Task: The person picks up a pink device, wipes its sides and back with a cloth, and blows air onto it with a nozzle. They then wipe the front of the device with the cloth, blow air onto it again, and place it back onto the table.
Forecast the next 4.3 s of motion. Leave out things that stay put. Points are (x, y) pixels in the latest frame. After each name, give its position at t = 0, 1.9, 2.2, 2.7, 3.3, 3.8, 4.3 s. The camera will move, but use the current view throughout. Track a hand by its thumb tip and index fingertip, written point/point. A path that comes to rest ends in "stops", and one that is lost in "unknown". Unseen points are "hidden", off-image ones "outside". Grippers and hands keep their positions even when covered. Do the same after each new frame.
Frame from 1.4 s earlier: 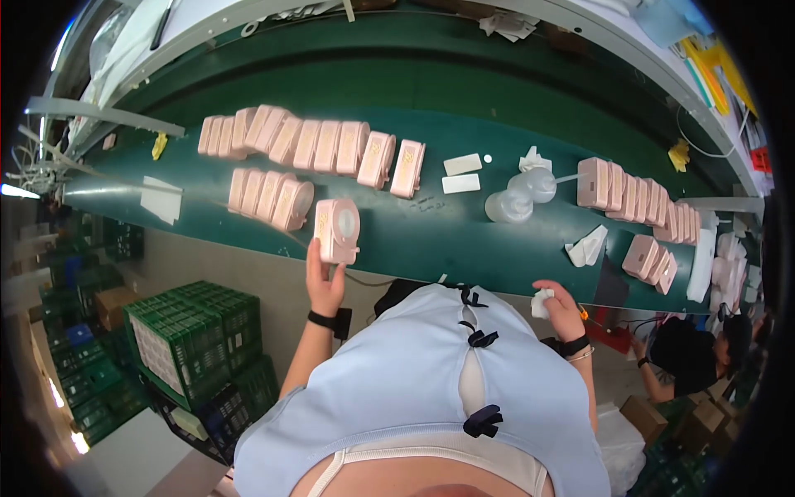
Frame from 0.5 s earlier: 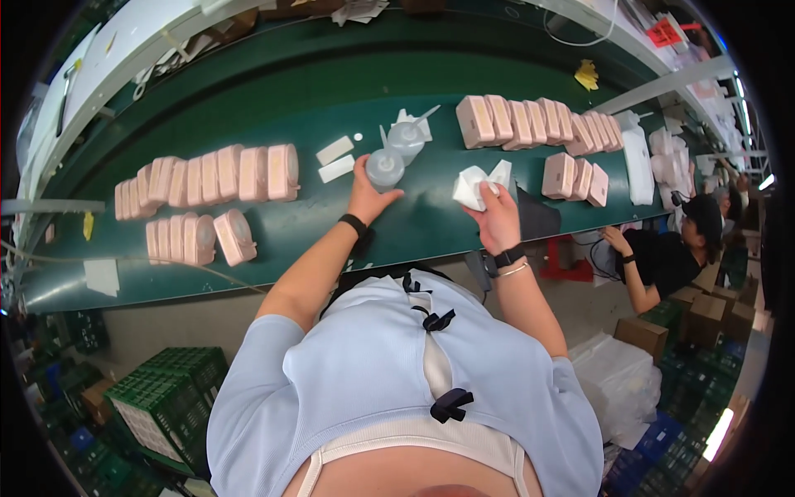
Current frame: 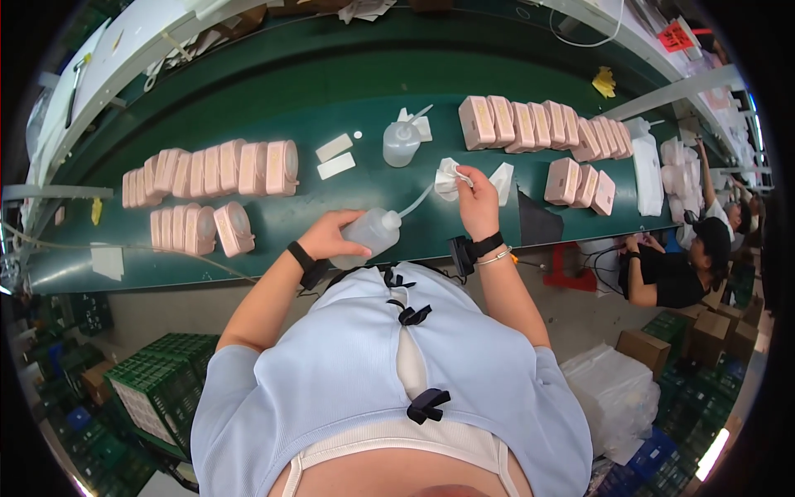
pink device with round dial: (281, 166) (280, 163) (278, 167) (311, 214) (310, 229) (310, 231) (310, 248)
white wiping cloth: (448, 179) (393, 236) (400, 221) (321, 191) (379, 198) (304, 195) (307, 204)
clear squeeze bottle: (370, 234) (404, 190) stops
left hand: (367, 255)/(372, 219) (293, 164)/(273, 139) (288, 165)/(263, 147) (326, 234)/(307, 194) (300, 241)/(292, 194) (281, 207)/(310, 189) (283, 226)/(308, 202)
right hand: (458, 180)/(456, 170) (400, 242)/(409, 237) (400, 226)/(407, 217) (343, 220)/(326, 208) (396, 193)/(382, 185) (328, 233)/(300, 209) (330, 233)/(303, 211)

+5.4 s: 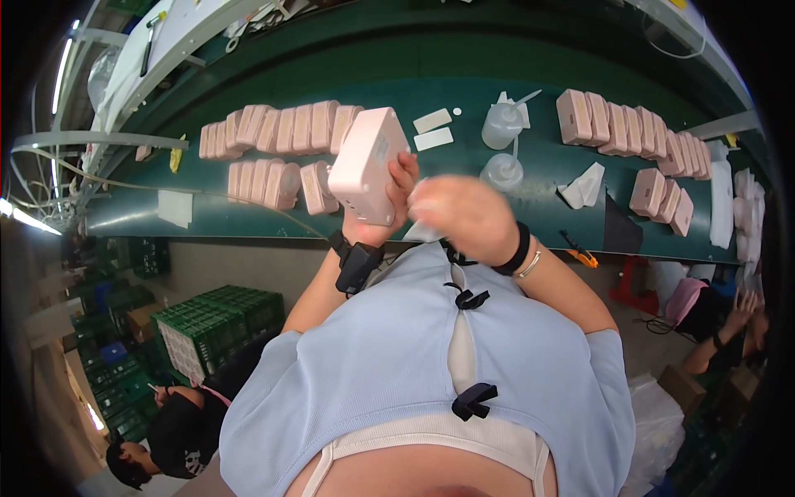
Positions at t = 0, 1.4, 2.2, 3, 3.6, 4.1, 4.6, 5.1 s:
pink device with round dial: (370, 164) (400, 169) (405, 176) (349, 251) (334, 285) (346, 288) (332, 290) (358, 244)
white wiping cloth: (422, 229) (417, 238) (548, 274) hidden hidden hidden hidden hidden
orange air blow gun: (581, 256) (581, 256) (574, 262) (467, 249) (446, 254) (427, 254) (449, 258) (577, 254)
left hand: (369, 158)/(399, 151) (373, 143)/(435, 143) (402, 166)/(457, 169) (355, 266)/(335, 222) (339, 296)/(329, 267) (349, 304)/(326, 259) (312, 300)/(326, 270) (307, 261)/(386, 202)
right hand: (430, 232)/(411, 222) (451, 242)/(430, 235) (558, 254)/(557, 250) (484, 263)/(494, 243) (465, 266)/(474, 242) (447, 261)/(454, 241) (471, 270)/(479, 248) (563, 268)/(570, 255)

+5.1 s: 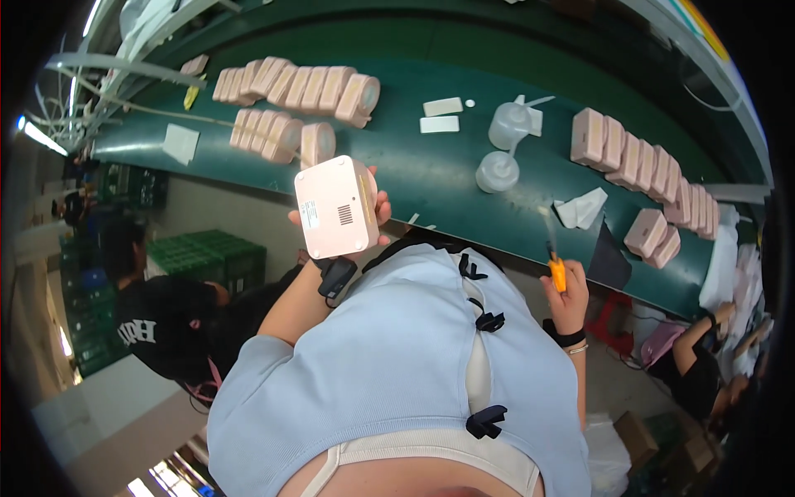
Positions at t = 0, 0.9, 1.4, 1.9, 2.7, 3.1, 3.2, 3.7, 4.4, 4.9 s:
pink device with round dial: (318, 143) (318, 143) (318, 143) (318, 143) (325, 132) (324, 158) (324, 177) (286, 234) (279, 244) (302, 275)
pink device with round dial: (335, 207) (502, 204) (672, 282) (671, 264) hidden hidden hidden hidden hidden hidden
white wiping cloth: hidden (551, 304) (636, 325) hidden hidden hidden hidden hidden hidden hidden
orange air blow gun: (558, 273) (583, 287) (583, 287) (583, 287) (583, 287) hidden hidden hidden (337, 228) (346, 237)
left hand: (282, 213)/(373, 173) (478, 225)/(539, 156) (525, 238)/(545, 198) (363, 180)/(344, 157) (338, 139)/(315, 137) (333, 155)/(319, 151) (324, 168)/(321, 160) (283, 226)/(292, 207) (290, 248)/(284, 231) (298, 263)/(309, 256)
right hand: (540, 283)/(550, 272) (551, 273)/(554, 249) (661, 308)/(668, 302) (662, 256)/(666, 260) (547, 222)/(558, 212) (544, 217)/(556, 203) (543, 216)/(555, 201) (532, 219)/(543, 194) (362, 228)/(367, 212) (363, 246)/(369, 227)

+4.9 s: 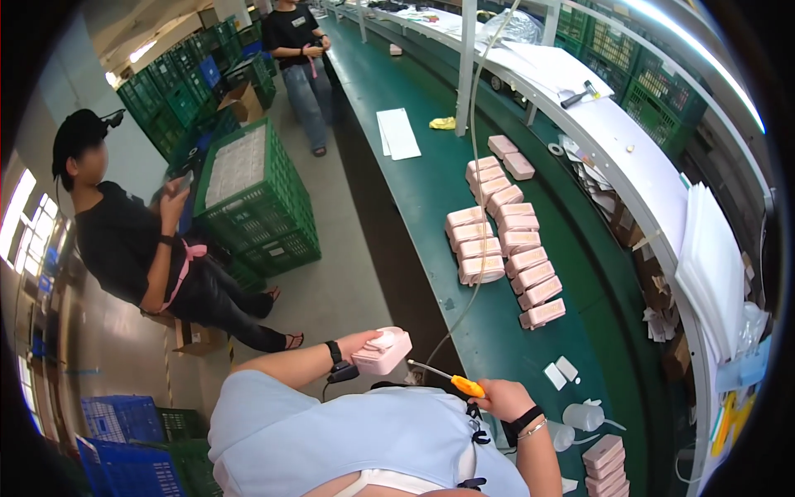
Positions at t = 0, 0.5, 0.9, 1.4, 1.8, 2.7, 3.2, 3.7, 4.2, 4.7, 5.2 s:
pink device with round dial: (383, 352) (386, 330) (386, 303) (440, 322) (466, 338) (469, 379) (492, 367) (496, 355) (501, 355) (483, 360) (490, 371)
white wiping cloth: hidden hidden hidden (490, 483) (480, 481) (526, 366) (491, 389) (493, 386) (556, 384) (547, 386) (557, 379)
orange air blow gun: (468, 386) (473, 357) (478, 382) (521, 479) (499, 496) (510, 493) stops
left hand: (386, 339)/(394, 342) (393, 311)/(400, 314) (385, 289)/(403, 297) (441, 292)/(463, 295) (475, 309)/(494, 315) (502, 354)/(519, 360) (508, 354)/(532, 353) (520, 346)/(542, 351) (519, 391)/(549, 353) (523, 363)/(540, 361) (530, 343)/(537, 377)
right hand: (470, 402)/(483, 395) (476, 375)/(487, 369) (474, 404)/(487, 398) (514, 465)/(514, 472) (504, 483)/(498, 483) (522, 386)/(536, 366) (497, 413)/(494, 397) (502, 410)/(494, 402) (543, 409)/(549, 394) (555, 391)/(556, 378) (559, 382)/(551, 370)

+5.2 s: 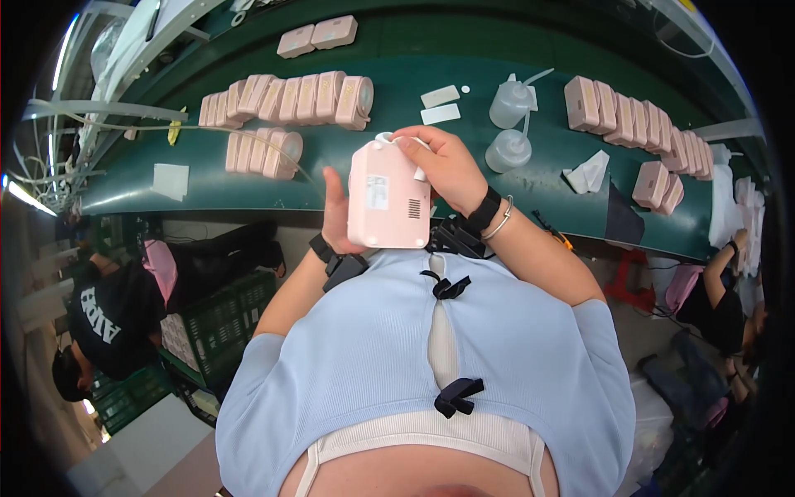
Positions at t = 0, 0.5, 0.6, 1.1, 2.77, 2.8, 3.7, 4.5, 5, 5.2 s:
pink device with round dial: (390, 194) (384, 167) (389, 162) (402, 146) (683, 206) stops
white wiping cloth: (400, 143) (355, 196) (361, 200) (476, 239) (632, 304) (633, 314) (612, 218) (543, 329) (534, 267) hidden
orange air blow gun: (558, 236) (558, 236) (558, 236) (558, 236) (558, 236) (558, 236) (558, 236) (558, 236) (553, 247) (604, 243)
pink device with round dial: (334, 32) (334, 32) (334, 32) (334, 32) (416, 20) (416, 23) (385, 97) (380, 108) stops
pink device with round dial: (296, 41) (296, 41) (296, 41) (296, 41) (296, 41) (296, 41) (296, 41) outside outside outside
left hand: (334, 162)/(398, 160) (335, 144)/(401, 137) (340, 144)/(400, 136) (360, 120)/(430, 124) (440, 48)/(425, 20) (439, 45)/(428, 14) (387, 122)/(395, 101) (436, 28)/(439, 9) (394, 35)/(419, 32) (385, 89)/(431, 73)
right hand: (402, 144)/(387, 145) (394, 214)/(364, 189) (396, 226)/(369, 206) (473, 204)/(468, 215) (650, 291)/(652, 286) (649, 301)/(650, 296) (616, 195)/(603, 180) (549, 314)/(548, 304) (547, 257)/(549, 253) (599, 246)/(601, 241)

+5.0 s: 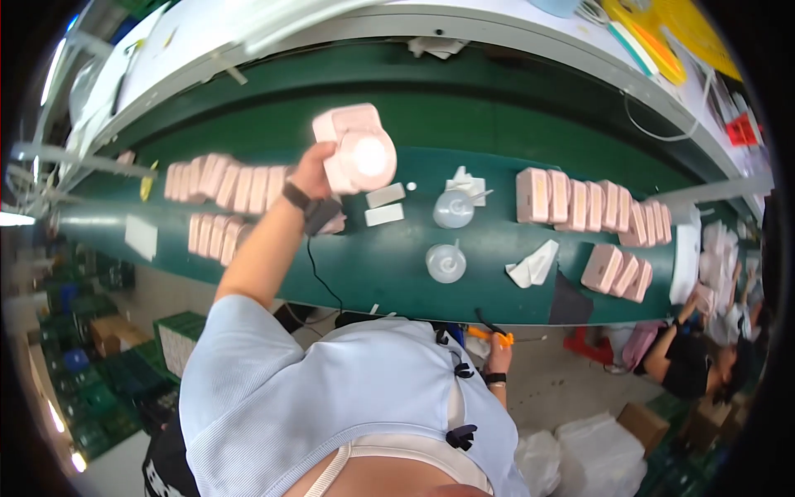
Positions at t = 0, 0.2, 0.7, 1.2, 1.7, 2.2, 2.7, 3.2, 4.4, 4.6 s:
white wiping cloth: (479, 344) hidden hidden hidden hidden hidden hidden hidden (424, 306) (390, 306)
orange air blow gun: (492, 335) (541, 336) (491, 316) (436, 327) (422, 341) (383, 346) (372, 358) (489, 332) (469, 355) (469, 355)
pink device with round dial: (355, 149) (354, 224) (346, 279) (327, 296) (328, 306) (318, 329) (273, 304) (290, 287) (349, 258) (346, 261)
left hand: (332, 147)/(363, 132) (314, 224)/(366, 191) (316, 278)/(339, 265) (318, 304)/(286, 292) (304, 328)/(315, 295) (306, 363)/(312, 317) (236, 321)/(250, 297) (255, 294)/(272, 282) (319, 275)/(329, 259) (312, 278)/(328, 261)
right hand: (492, 336)/(495, 330) (542, 329)/(545, 323) (477, 333)/(485, 313) (444, 333)/(453, 319) (436, 342)/(442, 330) (406, 342)/(407, 332) (389, 357)/(396, 349) (481, 322)/(490, 326) (427, 301)/(428, 281) (381, 296)/(391, 267)

